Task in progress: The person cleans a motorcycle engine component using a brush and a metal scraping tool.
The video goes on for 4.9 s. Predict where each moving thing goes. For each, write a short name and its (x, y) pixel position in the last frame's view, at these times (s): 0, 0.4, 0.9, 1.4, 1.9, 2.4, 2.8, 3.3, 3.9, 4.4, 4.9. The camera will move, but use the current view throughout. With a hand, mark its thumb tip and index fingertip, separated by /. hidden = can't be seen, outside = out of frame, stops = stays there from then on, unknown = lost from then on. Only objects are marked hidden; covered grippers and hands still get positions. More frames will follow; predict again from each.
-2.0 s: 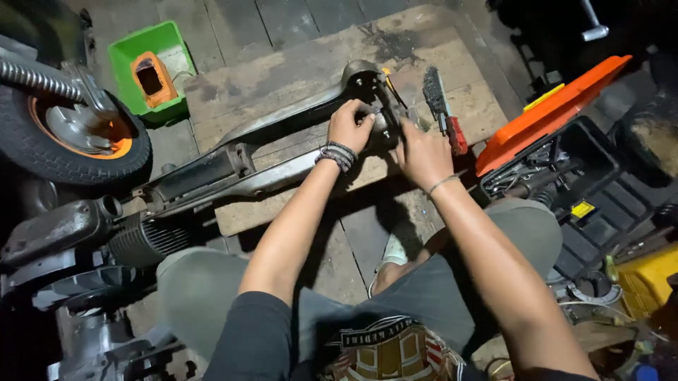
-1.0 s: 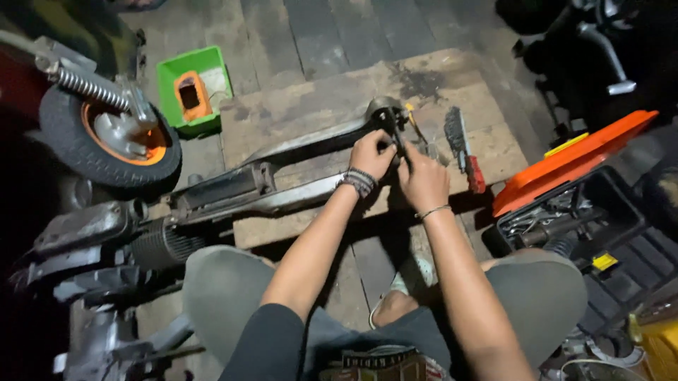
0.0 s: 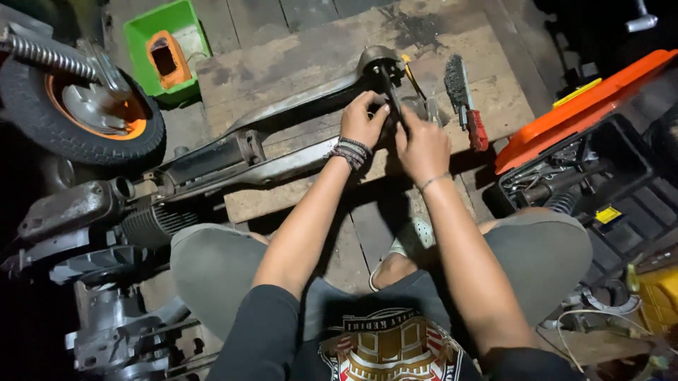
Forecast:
dark flat metal scraper: (392, 97) (386, 93) (385, 104) (383, 94) (398, 106) (403, 96) (410, 100) (401, 103) (399, 105) (398, 101) (397, 99)
right hand: (399, 128)/(399, 109) (396, 129)/(395, 105) (399, 141)/(393, 114) (397, 130)/(393, 103) (407, 140)/(406, 113) (409, 120)/(412, 102) (412, 121)/(413, 102) (408, 130)/(410, 113) (409, 140)/(407, 118) (404, 130)/(405, 111) (401, 131)/(403, 108)

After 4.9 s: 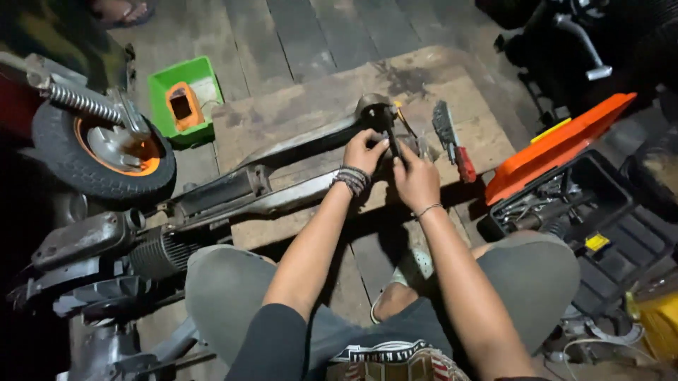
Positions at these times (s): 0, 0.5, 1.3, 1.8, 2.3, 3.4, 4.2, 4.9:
dark flat metal scraper: (391, 135) (388, 139) (400, 137) (394, 137) (390, 135) (414, 141) (398, 138) (393, 130)
right hand: (396, 163)/(397, 143) (391, 168)/(390, 145) (397, 152)/(399, 135) (396, 162)/(400, 149) (395, 161)/(395, 143) (413, 163)/(416, 150) (396, 159)/(402, 146) (397, 149)/(401, 137)

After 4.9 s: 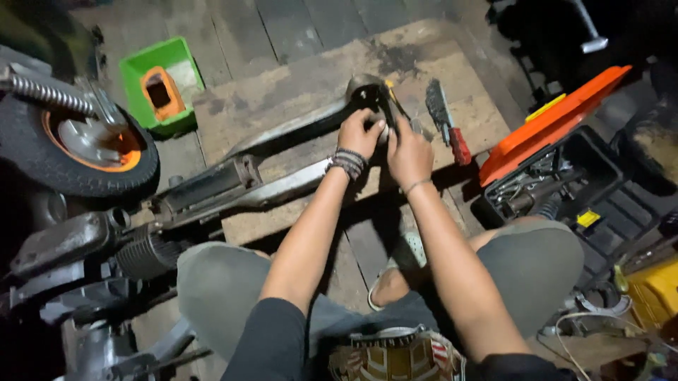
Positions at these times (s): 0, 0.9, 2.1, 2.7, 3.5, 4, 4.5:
dark flat metal scraper: (387, 113) (385, 121) (304, 165) (290, 170) (286, 183) (301, 158) (306, 156)
left hand: (384, 123)/(377, 120) (381, 122)/(378, 119) (279, 186)/(268, 185) (274, 179)/(267, 176) (276, 180)/(269, 175) (280, 177)/(274, 174) (300, 169)/(291, 168)
right hand: (391, 134)/(395, 120) (387, 141)/(391, 127) (314, 188)/(311, 169) (299, 195)/(297, 176) (295, 206)/(292, 186) (309, 183)/(308, 163) (315, 183)/(312, 156)

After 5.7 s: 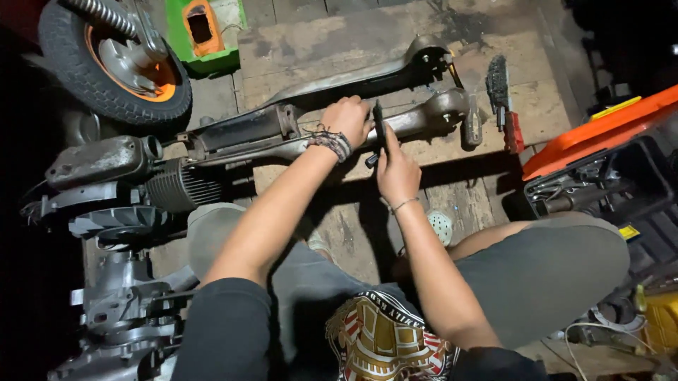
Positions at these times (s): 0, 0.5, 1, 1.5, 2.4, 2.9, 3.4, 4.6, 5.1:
dark flat metal scraper: (379, 125) (386, 126) (392, 106) (401, 120) (395, 135) (393, 134) (391, 137) (351, 147) (303, 159)
left hand: (371, 125)/(364, 115) (372, 122)/(365, 116) (373, 121)/(364, 117) (373, 124)/(364, 118) (371, 126)/(364, 117) (370, 127)/(363, 119) (371, 129)/(364, 121) (287, 143)/(274, 136) (278, 137)/(269, 132)
right hand: (382, 153)/(382, 124) (385, 151)/(389, 123) (393, 135)/(396, 108) (400, 147)/(406, 123) (399, 161)/(401, 133) (397, 159)/(399, 131) (398, 158)/(401, 133) (357, 172)/(358, 147) (310, 182)/(306, 157)

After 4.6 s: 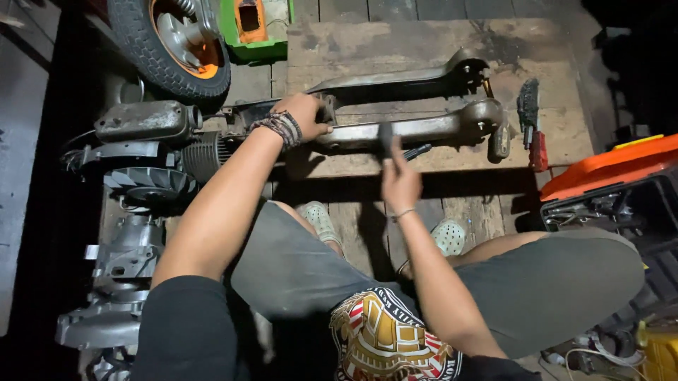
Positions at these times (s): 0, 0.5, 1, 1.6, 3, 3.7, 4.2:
dark flat metal scraper: (387, 140) (341, 144) (350, 147) (418, 135) (408, 134) (402, 136) (423, 132)
left hand: (330, 126)/(317, 118) (322, 119)/(313, 114) (330, 131)/(316, 123) (337, 125)/(328, 119) (342, 120)/(334, 113) (340, 121)/(334, 115) (335, 119)/(328, 112)
right hand: (389, 165)/(393, 141) (344, 167)/(344, 142) (356, 169)/(359, 146) (412, 152)/(420, 135) (406, 155)/(412, 134) (402, 160)/(409, 138) (422, 152)/(427, 142)

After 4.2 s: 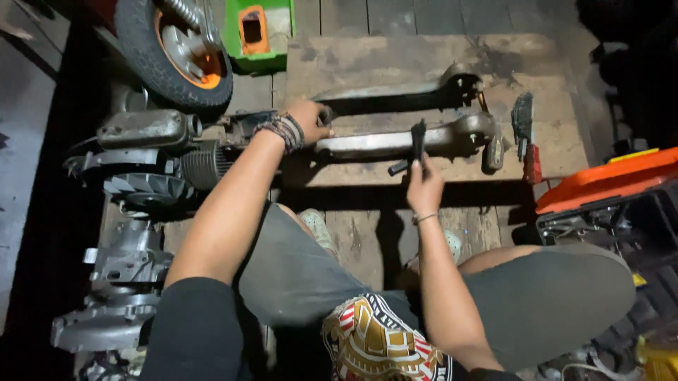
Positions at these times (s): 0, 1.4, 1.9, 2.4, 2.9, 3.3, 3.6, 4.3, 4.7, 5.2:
dark flat metal scraper: (418, 142) (421, 145) (421, 145) (422, 146) (419, 148) (420, 148) (421, 150) (436, 148) (429, 151) (427, 128)
left hand: (330, 128)/(324, 122) (397, 149)/(386, 139) (395, 147)/(386, 137) (393, 145)/(385, 137) (394, 146)/(386, 136) (394, 146)/(385, 136) (393, 145)/(386, 134) (393, 147)/(383, 139) (397, 150)/(389, 136) (394, 153)/(386, 137)
right hand: (417, 162)/(422, 152) (415, 161)/(415, 156) (415, 161)/(413, 158) (415, 161)/(413, 158) (418, 164)/(411, 164) (419, 164)/(413, 168) (421, 165)/(413, 169) (431, 166)/(436, 153) (424, 177)/(439, 153) (424, 157)/(432, 135)

